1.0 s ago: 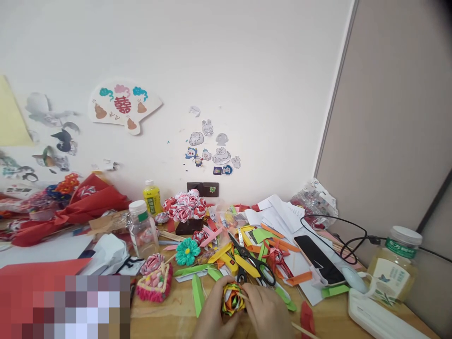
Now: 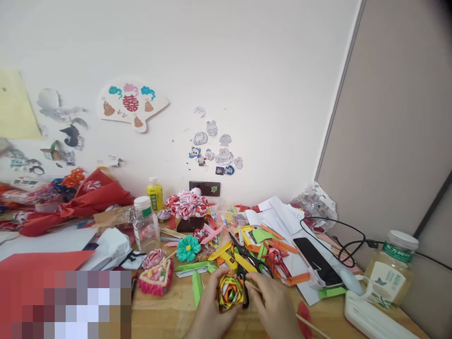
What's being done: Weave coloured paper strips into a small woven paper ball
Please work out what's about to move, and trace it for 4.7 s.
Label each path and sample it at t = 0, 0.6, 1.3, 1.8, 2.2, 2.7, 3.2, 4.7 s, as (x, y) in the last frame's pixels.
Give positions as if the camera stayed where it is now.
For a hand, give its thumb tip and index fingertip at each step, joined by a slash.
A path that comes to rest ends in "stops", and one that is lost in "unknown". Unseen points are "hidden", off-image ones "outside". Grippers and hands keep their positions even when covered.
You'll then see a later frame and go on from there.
thin wooden stick: (299, 317) (294, 318) (294, 322) (294, 320) (293, 324) (297, 332) hidden hidden
left hand: (234, 305)/(230, 271) (237, 307)/(230, 275) (232, 303)/(233, 272) (234, 308)/(234, 276) (234, 310)/(236, 277) stops
right hand: (251, 285)/(247, 282) (248, 288)/(243, 295) (247, 289)/(239, 286) (247, 289)/(241, 284) (249, 286)/(242, 288) (248, 290)/(241, 291) (247, 290)/(244, 294) (247, 290)/(243, 287)

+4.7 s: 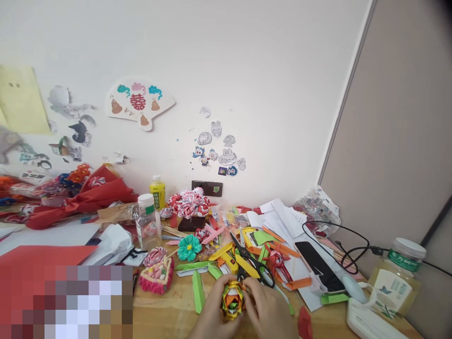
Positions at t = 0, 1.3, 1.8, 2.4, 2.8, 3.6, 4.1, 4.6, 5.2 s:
thin wooden stick: hidden hidden hidden (300, 327) (295, 326) (299, 330) (296, 333) (299, 338) outside
left hand: (237, 313)/(237, 281) (237, 310)/(242, 289) (240, 308)/(242, 288) (237, 311)/(233, 281) (238, 311)/(233, 274) (233, 309)/(234, 275) (234, 307)/(234, 277) stops

